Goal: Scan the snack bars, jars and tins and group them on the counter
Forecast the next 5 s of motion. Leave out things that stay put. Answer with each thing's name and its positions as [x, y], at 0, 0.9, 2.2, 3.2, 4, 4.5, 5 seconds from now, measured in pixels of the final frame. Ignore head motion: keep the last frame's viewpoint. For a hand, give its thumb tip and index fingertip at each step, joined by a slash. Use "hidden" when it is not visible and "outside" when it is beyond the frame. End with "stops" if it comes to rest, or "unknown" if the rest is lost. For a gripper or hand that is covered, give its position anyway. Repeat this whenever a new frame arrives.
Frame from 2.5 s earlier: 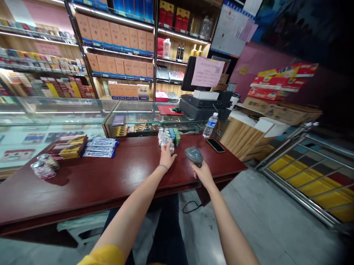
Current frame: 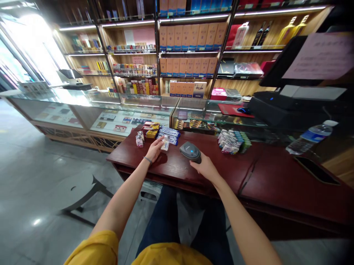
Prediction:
gray handheld barcode scanner: [190, 152] [185, 147] [235, 153] [269, 163] [246, 161] [218, 168] [208, 174]
small clear candy jar with silver lid: [165, 144] [138, 145] stops
small clear candy jar with silver lid: hidden hidden hidden [228, 147] [193, 148] [182, 147] [180, 146]
left hand: [164, 143]/[165, 137] [141, 149]/[135, 143] [186, 143]/[183, 137] [229, 153]/[227, 142] [191, 148]/[191, 143] [180, 145]/[181, 144] [179, 144]/[179, 142]
right hand: [191, 162]/[189, 153] [184, 156]/[185, 156] [229, 161]/[232, 164] [261, 170]/[264, 174] [238, 169]/[242, 174] [216, 178]/[217, 169] [209, 186]/[207, 175]

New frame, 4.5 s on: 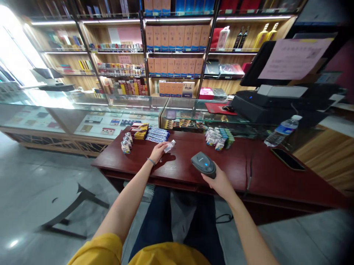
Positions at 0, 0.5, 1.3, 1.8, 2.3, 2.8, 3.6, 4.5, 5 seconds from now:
gray handheld barcode scanner: [204, 164] [194, 171] [201, 165] [205, 159] [205, 159] [206, 159] [230, 160] [258, 165] [253, 163]
small clear candy jar with silver lid: [170, 146] [168, 145] [158, 147] [125, 152] [122, 151] stops
left hand: [168, 145]/[169, 144] [167, 144]/[167, 142] [162, 148]/[158, 142] [129, 156]/[122, 150] [126, 156]/[119, 149] [125, 155]/[119, 148] [176, 145]/[170, 136] [227, 152]/[223, 139] [217, 147]/[213, 139]
right hand: [202, 174]/[203, 166] [195, 183]/[194, 172] [198, 174]/[200, 167] [200, 168]/[204, 170] [200, 168]/[204, 170] [201, 168]/[205, 170] [225, 168]/[227, 165] [252, 171]/[253, 169] [248, 171]/[249, 168]

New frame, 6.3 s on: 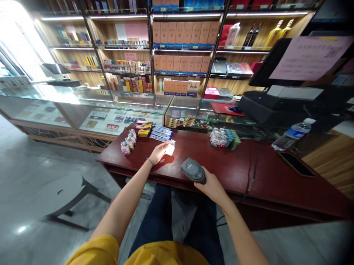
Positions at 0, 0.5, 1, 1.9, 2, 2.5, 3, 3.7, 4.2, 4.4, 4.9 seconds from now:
gray handheld barcode scanner: [193, 170] [201, 165] [201, 164] [202, 164] [202, 163] [204, 163] [206, 163] [241, 161] [251, 163] [250, 162] [243, 161]
small clear candy jar with silver lid: [170, 148] [150, 139] [143, 138] [143, 137] stops
small clear candy jar with silver lid: hidden hidden hidden hidden hidden hidden hidden hidden [215, 139] [215, 139] [208, 139]
left hand: [170, 146]/[171, 142] [153, 140]/[148, 135] [147, 140]/[142, 135] [154, 150]/[151, 140] [156, 150]/[154, 141] [148, 142]/[151, 144] [146, 140]/[148, 143] [207, 147]/[206, 138] [218, 145]/[215, 138] [219, 145]/[214, 137] [209, 141]/[206, 137]
right hand: [195, 182]/[193, 170] [199, 175]/[200, 167] [198, 173]/[200, 165] [198, 172]/[200, 164] [199, 172]/[200, 164] [201, 171]/[203, 163] [202, 171]/[203, 163] [235, 168]/[237, 167] [244, 168]/[246, 169] [244, 168]/[245, 168] [236, 167]/[238, 166]

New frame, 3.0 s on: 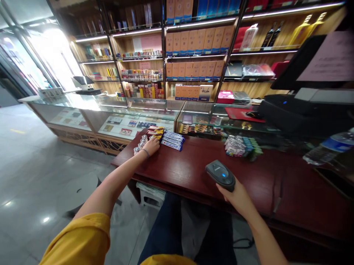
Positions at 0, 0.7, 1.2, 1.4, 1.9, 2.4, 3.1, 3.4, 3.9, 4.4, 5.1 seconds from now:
gray handheld barcode scanner: [221, 175] [265, 177] [277, 179] [275, 179] [267, 176] [224, 176] [224, 176] [220, 174] stops
small clear candy jar with silver lid: hidden hidden [231, 148] [231, 148] [223, 148] [193, 151] [171, 149] [153, 148] stops
left hand: [157, 146]/[159, 149] [221, 156]/[220, 146] [235, 154]/[230, 146] [235, 154]/[230, 146] [224, 150]/[220, 145] [191, 152]/[191, 149] [173, 150]/[169, 144] [154, 151]/[151, 145] [154, 154]/[147, 145] [161, 161]/[157, 151] [153, 153]/[158, 144]
right hand: [216, 184]/[217, 175] [257, 184]/[259, 183] [269, 185]/[271, 186] [268, 185]/[270, 185] [258, 183]/[260, 181] [221, 186]/[221, 176] [220, 186]/[221, 177] [216, 184]/[218, 177] [215, 185]/[217, 180] [215, 184]/[223, 191] [215, 185]/[223, 191]

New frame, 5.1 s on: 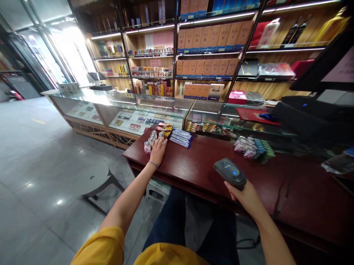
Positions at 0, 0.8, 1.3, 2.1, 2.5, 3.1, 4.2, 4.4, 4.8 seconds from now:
gray handheld barcode scanner: [230, 173] [232, 173] [249, 175] [300, 188] [299, 189] [286, 184] [214, 174] [213, 175] [216, 174]
small clear candy jar with silver lid: hidden hidden hidden [251, 151] [250, 150] [242, 154] [190, 150] [190, 149] [187, 147]
left hand: [162, 148]/[167, 140] [164, 144]/[167, 142] [176, 147]/[180, 143] [247, 157]/[247, 149] [251, 156]/[247, 151] [242, 156]/[238, 154] [190, 149]/[191, 148] [190, 149]/[191, 148] [187, 149]/[186, 145]
right hand: [224, 183]/[232, 189] [227, 182]/[232, 186] [241, 183]/[246, 187] [288, 192]/[292, 193] [289, 192]/[291, 194] [277, 189]/[280, 186] [212, 184]/[213, 176] [213, 186]/[211, 175] [214, 185]/[214, 174]

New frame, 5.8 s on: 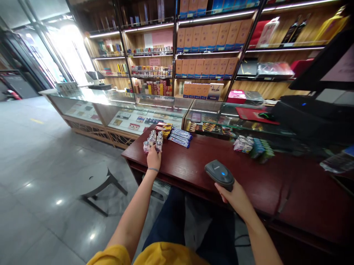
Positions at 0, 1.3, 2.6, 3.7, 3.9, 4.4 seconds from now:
gray handheld barcode scanner: [220, 174] [253, 175] [292, 183] [228, 175] [222, 177] [222, 178]
small clear candy jar with silver lid: hidden [243, 144] [245, 143] [196, 149] stops
left hand: [160, 152]/[157, 145] [191, 146]/[189, 140] [243, 151]/[244, 143] [192, 149]/[193, 145] stops
right hand: [216, 183]/[217, 178] [246, 183]/[248, 181] [283, 187]/[284, 186] [226, 186]/[226, 178] [220, 188]/[220, 180] [221, 189]/[221, 179]

